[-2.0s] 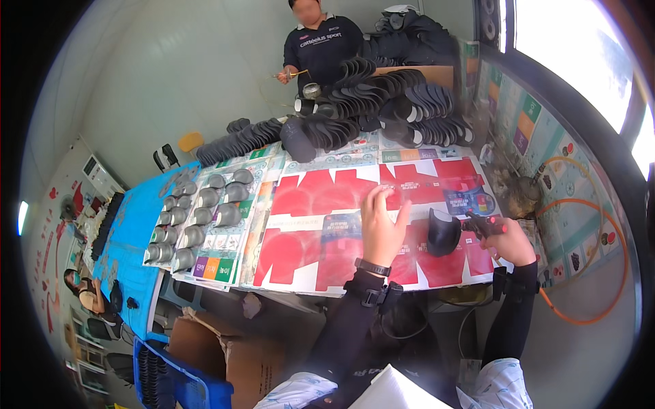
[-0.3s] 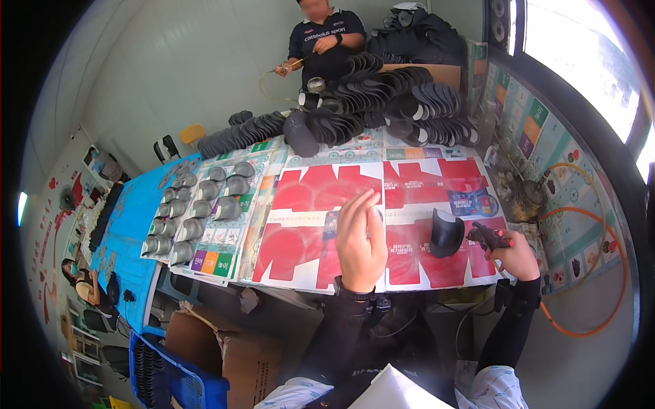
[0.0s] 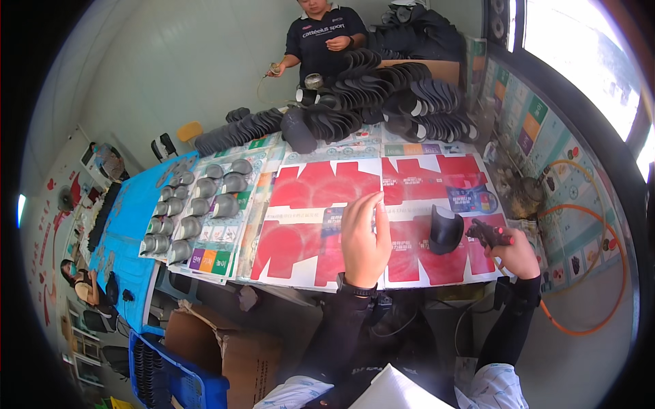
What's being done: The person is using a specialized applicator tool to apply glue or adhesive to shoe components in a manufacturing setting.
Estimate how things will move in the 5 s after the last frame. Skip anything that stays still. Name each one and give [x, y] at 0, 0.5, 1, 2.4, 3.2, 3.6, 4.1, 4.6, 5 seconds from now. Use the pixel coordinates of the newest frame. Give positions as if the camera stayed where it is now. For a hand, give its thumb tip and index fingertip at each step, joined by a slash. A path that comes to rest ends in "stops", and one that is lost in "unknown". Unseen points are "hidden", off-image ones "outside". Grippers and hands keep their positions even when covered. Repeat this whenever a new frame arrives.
black and red glue spray gun: [488, 234] [489, 236] [492, 232] [474, 215] [474, 221] [473, 223] [476, 213] [472, 209] [463, 205]
left hand: [381, 207]/[380, 195] [392, 211]/[392, 201] [416, 215]/[411, 208] [429, 213]/[428, 206] [427, 216]/[428, 207] [429, 217]/[431, 208] [433, 216]/[434, 208] [429, 211]/[425, 207] [414, 206]/[413, 205]
right hand: [491, 250]/[491, 240] [491, 251]/[492, 242] [493, 250]/[494, 237] [484, 222]/[485, 223] [479, 233]/[480, 234] [479, 234]/[481, 234] [484, 224]/[482, 219] [474, 228]/[475, 230] [470, 221]/[469, 226]

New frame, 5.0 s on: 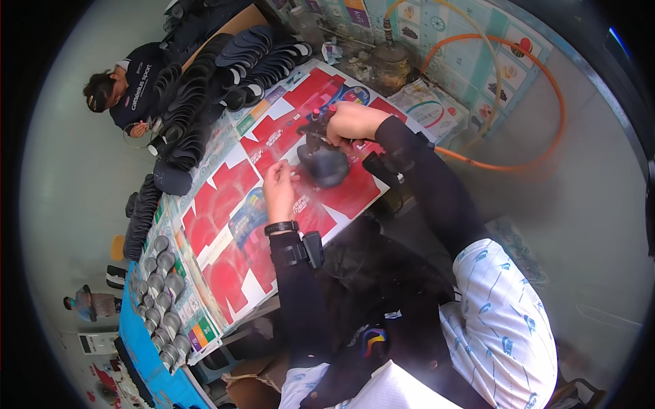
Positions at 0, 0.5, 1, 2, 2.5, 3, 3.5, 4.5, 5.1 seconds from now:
black and red glue spray gun: [318, 127] [325, 125] [324, 125] [411, 132] [412, 144] [402, 146] [394, 153] [408, 139] [409, 149]
dark curved shoe heel piece: [324, 165] [324, 165] [324, 165] [342, 156] [185, 297] [183, 309] stops
black curved shoe heel piece: hidden hidden hidden hidden hidden hidden hidden [176, 138] [181, 256]
left hand: [287, 160]/[289, 159] [271, 175]/[272, 170] [272, 173]/[275, 168] [317, 144]/[311, 148] [179, 313]/[179, 308] [200, 313]/[195, 318] [141, 216]/[133, 209] [173, 139]/[172, 146] [166, 264]/[147, 254]
right hand: [337, 135]/[342, 140] [342, 140]/[343, 141] [349, 138]/[348, 139] [421, 146]/[409, 141] [422, 156]/[408, 145] [411, 157]/[399, 148] [401, 165]/[390, 156] [415, 151]/[414, 145] [419, 162]/[409, 153]

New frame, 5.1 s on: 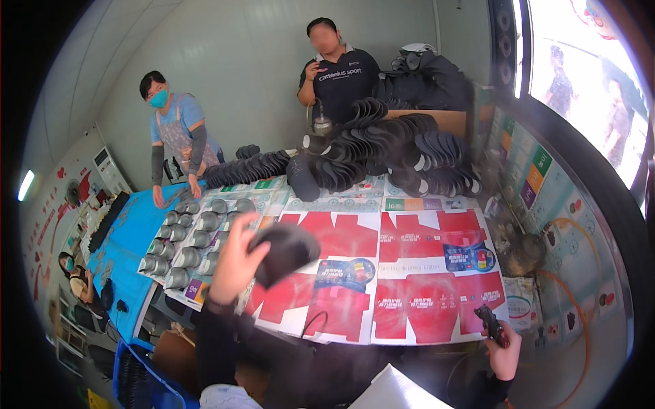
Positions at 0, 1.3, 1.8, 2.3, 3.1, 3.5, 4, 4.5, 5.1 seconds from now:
black and red glue spray gun: [491, 325] [487, 329] [484, 330] [481, 329] [484, 319] [476, 298] [460, 285] [383, 273] [297, 258]
black curved shoe heel piece: [283, 254] [338, 315] [321, 299] [382, 298] [377, 298] [410, 280] [356, 275] [280, 281] [312, 284]
left hand: [264, 245]/[257, 221] [322, 315]/[315, 292] [299, 304]/[292, 279] [368, 295]/[357, 271] [364, 286]/[363, 271] [393, 278]/[390, 269] [334, 279]/[332, 270] [268, 276]/[270, 267] [293, 274]/[295, 274]
right hand: [490, 339]/[489, 328] [482, 338]/[490, 328] [479, 339]/[487, 331] [480, 336]/[483, 330] [483, 338]/[488, 325] [478, 315]/[475, 304] [470, 303]/[468, 295] [387, 291]/[388, 273] [312, 268]/[316, 270]

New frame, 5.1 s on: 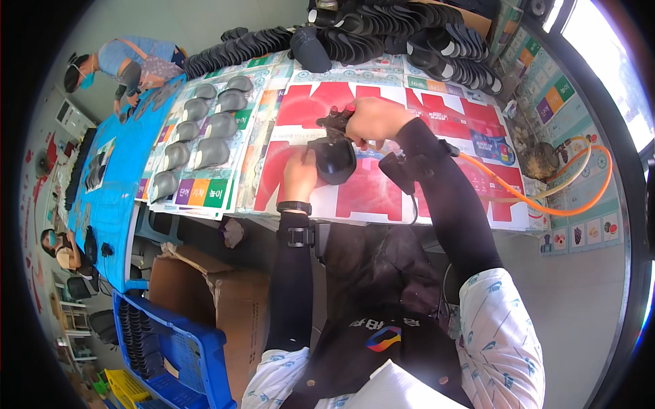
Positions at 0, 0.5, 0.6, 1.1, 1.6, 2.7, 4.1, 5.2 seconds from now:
black and red glue spray gun: [337, 120] [333, 116] [337, 116] [504, 180] [506, 195] [503, 200] [513, 230] [514, 220]
black curved shoe heel piece: [333, 160] [335, 158] [334, 158] [274, 123] [153, 153] [145, 204] [155, 39] [155, 39]
left hand: [312, 148]/[311, 149] [310, 146]/[313, 144] [311, 146]/[312, 143] [278, 141]/[272, 137] [152, 148]/[153, 148] [157, 187]/[156, 183] [365, 114]/[364, 112] [327, 51]/[316, 42]
right hand: [357, 131]/[359, 135] [349, 123]/[353, 129] [352, 122]/[355, 127] [503, 194]/[499, 182] [508, 211]/[507, 207] [504, 213]/[500, 202] [511, 241]/[509, 232] [513, 233]/[513, 219]

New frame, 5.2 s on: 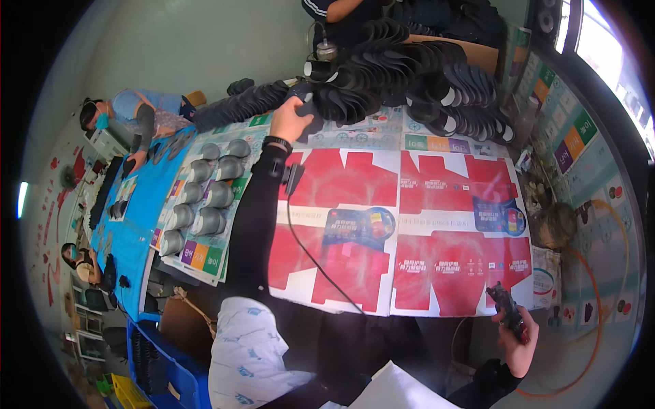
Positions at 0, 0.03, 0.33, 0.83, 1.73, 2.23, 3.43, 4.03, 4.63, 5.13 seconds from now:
black and red glue spray gun: [508, 311] [508, 312] [496, 319] [490, 334] [443, 269] [400, 247] [388, 218] [397, 241] [393, 235] [388, 265]
dark shoe heel piece with white patch: [303, 105] [302, 110] [298, 254] [342, 268] [352, 255] [364, 251] stops
left hand: [313, 117]/[301, 107] [311, 120]/[300, 108] [327, 241]/[327, 236] [330, 250]/[321, 235] [339, 242]/[330, 234] [348, 233]/[344, 231] [347, 231]/[349, 228] stops
right hand: [503, 326]/[506, 309] [503, 327]/[507, 309] [491, 332]/[493, 314] [486, 348]/[484, 332] [443, 285]/[448, 265] [413, 259]/[410, 248] [400, 233]/[405, 233] [404, 256]/[405, 251] [406, 256]/[404, 246] [400, 278]/[395, 264]

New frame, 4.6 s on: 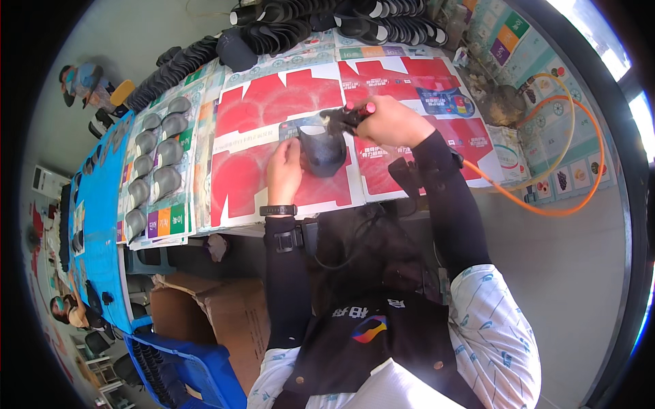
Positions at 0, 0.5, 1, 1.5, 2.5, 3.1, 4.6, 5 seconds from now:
black and red glue spray gun: [347, 118] [350, 149] [354, 138] [332, 119] [360, 125] [396, 138] [402, 149] [409, 152]
left hand: [296, 139]/[299, 139] [299, 137]/[301, 136] [304, 133]/[301, 134] [293, 143]/[293, 142] [227, 96]/[212, 89] [203, 147]/[193, 104] [235, 177]/[233, 168] [244, 187]/[238, 178]
right hand: [365, 134]/[360, 128] [366, 156]/[357, 148] [371, 138]/[366, 134] [347, 133]/[351, 138] [369, 144]/[364, 137] [404, 155]/[392, 143] [412, 169]/[398, 152] [417, 172]/[405, 154]

